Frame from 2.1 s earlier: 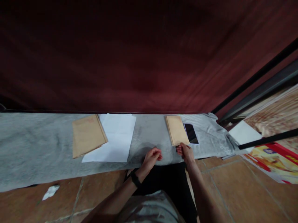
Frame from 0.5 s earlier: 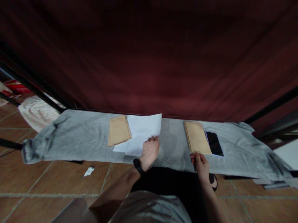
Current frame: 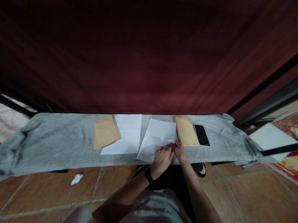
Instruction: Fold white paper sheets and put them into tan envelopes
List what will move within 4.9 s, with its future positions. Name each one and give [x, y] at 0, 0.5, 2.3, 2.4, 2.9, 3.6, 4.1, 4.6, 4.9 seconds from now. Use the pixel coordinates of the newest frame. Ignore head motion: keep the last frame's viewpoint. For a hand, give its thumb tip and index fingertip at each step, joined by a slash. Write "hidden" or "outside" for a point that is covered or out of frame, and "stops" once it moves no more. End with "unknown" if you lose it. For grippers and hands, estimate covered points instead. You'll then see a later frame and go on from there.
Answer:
white paper sheet: [158, 140] [161, 138] hidden [162, 139] [165, 128] [163, 144] [163, 150] [166, 141] [175, 132]
left hand: [170, 151]/[171, 150] [158, 147]/[159, 139] unknown
right hand: [170, 143]/[170, 146] [166, 145]/[165, 137] [166, 154]/[166, 145] [168, 154]/[168, 145] [179, 132]/[177, 129] [175, 156]/[171, 149] [177, 165]/[170, 158] [188, 153]/[185, 150] [193, 127]/[191, 125]

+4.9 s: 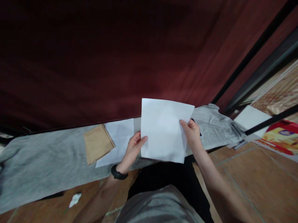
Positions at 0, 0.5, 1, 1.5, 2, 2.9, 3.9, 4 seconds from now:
white paper sheet: [165, 130] [155, 138] [155, 143] [154, 143] [153, 144] [152, 136] stops
left hand: [147, 137]/[147, 135] [145, 140]/[143, 140] [143, 144]/[142, 143] [138, 150]/[141, 142] [142, 160]/[145, 158] [140, 136]/[139, 138] [142, 134]/[140, 132] [148, 135]/[146, 129]
right hand: [181, 122]/[180, 120] [166, 135]/[166, 127] [171, 154]/[166, 147] [172, 161]/[164, 154] [169, 158]/[165, 155] [166, 136]/[168, 136] [154, 139]/[155, 132] [154, 139]/[155, 132]

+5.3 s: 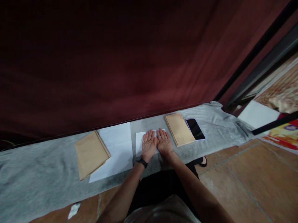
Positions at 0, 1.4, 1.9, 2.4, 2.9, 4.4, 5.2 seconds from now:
left hand: [154, 139]/[153, 132] [157, 148]/[157, 139] [144, 137]/[144, 132] [145, 135]/[143, 134] [147, 154]/[148, 152] [168, 143]/[166, 135] [144, 137]/[142, 132]
right hand: [157, 139]/[157, 132] [161, 155]/[164, 145] [161, 155]/[164, 145] [164, 155]/[165, 145] [169, 160]/[166, 149] [163, 166]/[161, 155] [163, 166]/[161, 154]

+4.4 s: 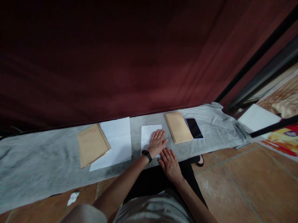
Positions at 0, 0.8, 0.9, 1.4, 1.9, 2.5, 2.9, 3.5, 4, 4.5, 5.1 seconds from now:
white paper sheet: [152, 141] [153, 141] [153, 141] [153, 139] [156, 141] [154, 144] [155, 147] [154, 146] [154, 145] [154, 143] [154, 141]
left hand: [166, 140]/[165, 132] [144, 133]/[142, 128] [145, 133]/[144, 130] [149, 138]/[149, 133] [149, 141]/[150, 134] [148, 144]/[147, 141] [149, 166]/[150, 153] [145, 156]/[147, 154] [144, 150]/[145, 153] [145, 141]/[144, 143] [145, 138]/[143, 137]
right hand: [160, 161]/[159, 151] [160, 160]/[159, 149] [160, 160]/[159, 150] [166, 153]/[167, 143] [168, 141]/[166, 140] [169, 159]/[160, 151] [169, 161]/[160, 153] [164, 155]/[160, 152] [166, 148]/[165, 150] [163, 140]/[165, 136] [155, 149]/[154, 140]

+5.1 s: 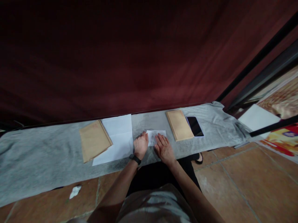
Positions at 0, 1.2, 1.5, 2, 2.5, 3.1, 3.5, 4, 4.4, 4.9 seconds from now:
white paper sheet: [156, 138] [155, 138] [155, 138] [155, 137] [156, 138] [156, 138] [156, 138] [162, 127] [160, 138] [158, 138]
left hand: [147, 135]/[145, 134] [162, 141]/[162, 134] [155, 142]/[154, 133] [155, 142]/[154, 133] [164, 142]/[164, 135] [152, 141]/[152, 132] [147, 146]/[154, 142] [149, 130]/[145, 125] [152, 140]/[152, 134] [149, 139]/[149, 130]
right hand: [156, 146]/[156, 137] [160, 146]/[161, 137] [160, 142]/[161, 135] [160, 139]/[162, 131] [159, 153]/[160, 144] [160, 153]/[160, 143] [161, 150]/[160, 143] [163, 137]/[160, 139] [167, 140]/[166, 143] [169, 143]/[169, 139]

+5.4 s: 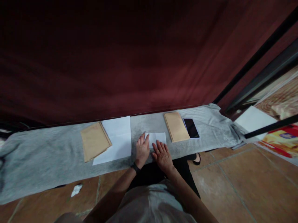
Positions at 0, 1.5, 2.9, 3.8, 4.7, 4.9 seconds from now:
left hand: [149, 144]/[150, 136] [153, 145]/[151, 136] [153, 148]/[154, 139] [160, 149]/[161, 140] [156, 156]/[154, 145] [153, 156]/[151, 145]
right hand: [154, 154]/[153, 145] [157, 143]/[159, 135] [154, 148]/[155, 139] [160, 151]/[163, 142] stops

